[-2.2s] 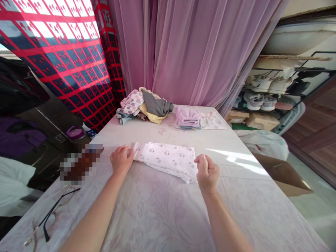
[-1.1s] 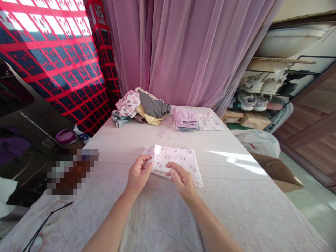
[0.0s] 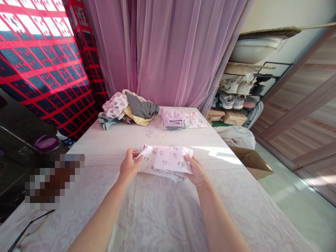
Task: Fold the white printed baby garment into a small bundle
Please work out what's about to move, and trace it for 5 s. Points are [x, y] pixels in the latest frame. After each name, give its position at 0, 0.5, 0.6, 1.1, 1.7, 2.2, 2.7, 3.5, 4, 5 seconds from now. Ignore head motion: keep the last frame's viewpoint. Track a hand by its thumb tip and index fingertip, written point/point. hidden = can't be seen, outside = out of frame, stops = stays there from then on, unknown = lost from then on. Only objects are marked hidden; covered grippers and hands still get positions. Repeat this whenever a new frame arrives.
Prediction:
white printed baby pants: [165, 161] [149, 161] [149, 160] [155, 163] [149, 160] [150, 162] [154, 162] [151, 162] [152, 163] [154, 163]
left hand: [141, 156]/[136, 151] [97, 143]/[95, 139] [95, 144]/[92, 141] [114, 150]/[114, 145] [172, 168]/[171, 158] [182, 167]/[179, 156] [149, 171]/[147, 168] [126, 178]/[126, 182] [115, 174]/[123, 170] [115, 172]/[118, 164]
right hand: [184, 156]/[182, 153] [193, 159]/[193, 158] [197, 160]/[197, 158] [208, 162]/[205, 164] [209, 163]/[207, 165] [208, 163]/[207, 167] [210, 162]/[210, 160] [134, 185]/[132, 185] [126, 180]/[129, 183] [128, 184]/[127, 180]

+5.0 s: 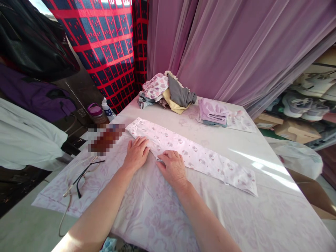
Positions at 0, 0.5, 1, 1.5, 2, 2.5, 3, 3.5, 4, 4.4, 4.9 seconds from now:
white printed baby pants: [185, 151] [186, 152] [188, 153] [188, 154] [189, 153] [191, 154] stops
left hand: [147, 147]/[150, 141] [147, 144]/[146, 136] [150, 145]/[156, 142] [142, 134]/[148, 130] [151, 139]/[148, 127] [153, 148]/[154, 139] [138, 123]/[134, 122] [141, 131]/[140, 125] [139, 121]/[139, 119] [136, 121]/[135, 116] [155, 131]/[155, 125]
right hand: [157, 161]/[157, 158] [157, 163]/[157, 164] [157, 166]/[154, 163] stops

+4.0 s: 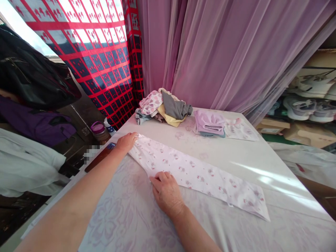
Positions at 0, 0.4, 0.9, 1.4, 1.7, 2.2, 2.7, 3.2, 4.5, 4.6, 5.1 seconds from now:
white printed baby pants: [192, 172] [192, 171] [190, 172] [190, 171] [190, 171] [190, 172] [189, 171] [190, 172] [183, 170] [183, 168] [182, 164]
left hand: [136, 138]/[136, 136] [133, 137]/[132, 133] [152, 147]/[152, 140] [152, 141]/[153, 142] [153, 141]/[154, 142] [152, 139]/[153, 141] [153, 140]/[153, 141] [154, 148]/[157, 143] [144, 150]/[146, 148] stops
right hand: [155, 185]/[150, 183] [154, 186]/[150, 184] [154, 186]/[151, 183] [154, 185]/[151, 183] [154, 185]/[151, 183] [155, 185]/[151, 183] [154, 185]/[151, 183] [154, 185]/[151, 183] [152, 139]/[152, 140] [147, 138]/[146, 138] [141, 136]/[142, 137]

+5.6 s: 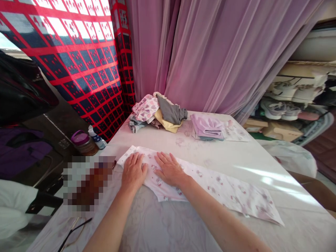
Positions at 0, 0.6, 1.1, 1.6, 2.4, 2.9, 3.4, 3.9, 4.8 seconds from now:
left hand: [144, 164]/[144, 156] [147, 165]/[151, 157] [161, 174]/[164, 167] [161, 174]/[162, 176] [141, 169]/[143, 170] [131, 173]/[138, 171] [140, 181]/[144, 174] [143, 170]/[144, 172] [140, 179]/[142, 179]
right hand: [155, 171]/[155, 158] [173, 184]/[171, 170] [169, 156]/[167, 155] [165, 153]/[164, 154] [161, 172]/[157, 171] [154, 196]/[156, 190] [163, 183]/[160, 187] [165, 180]/[160, 180] [159, 191]/[157, 191]

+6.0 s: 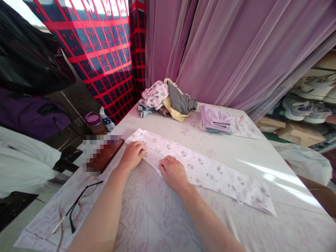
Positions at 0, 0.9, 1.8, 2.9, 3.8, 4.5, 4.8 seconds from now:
left hand: [144, 151]/[145, 152] [157, 159]/[157, 158] [157, 160]/[157, 159] [148, 152]/[147, 148] [147, 150]/[146, 141] [175, 154]/[174, 147] [180, 159]/[178, 147]
right hand: [160, 166]/[160, 168] [167, 139]/[166, 140] [158, 133]/[163, 136] [150, 133]/[152, 133] [168, 161]/[168, 149] [201, 173]/[202, 160] [216, 177]/[217, 165]

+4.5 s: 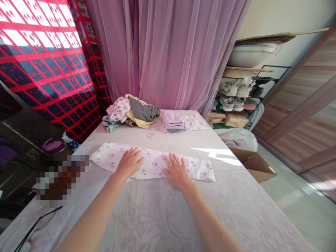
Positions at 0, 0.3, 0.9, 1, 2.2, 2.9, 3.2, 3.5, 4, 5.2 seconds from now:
white printed baby pants: [154, 164] [152, 163] [152, 163] [152, 163] [147, 162] [145, 161] [145, 161] [141, 162] [139, 163] [146, 162]
left hand: [141, 158]/[141, 152] [147, 161]/[146, 152] [147, 161]/[145, 152] unknown
right hand: [164, 168]/[166, 158] [176, 168]/[177, 158] [209, 170]/[212, 167] [208, 171]/[211, 170] [207, 161]/[210, 158] [180, 165]/[179, 162] [187, 163]/[184, 163] [184, 165]/[181, 164] [174, 172]/[171, 167] [199, 158]/[196, 157]

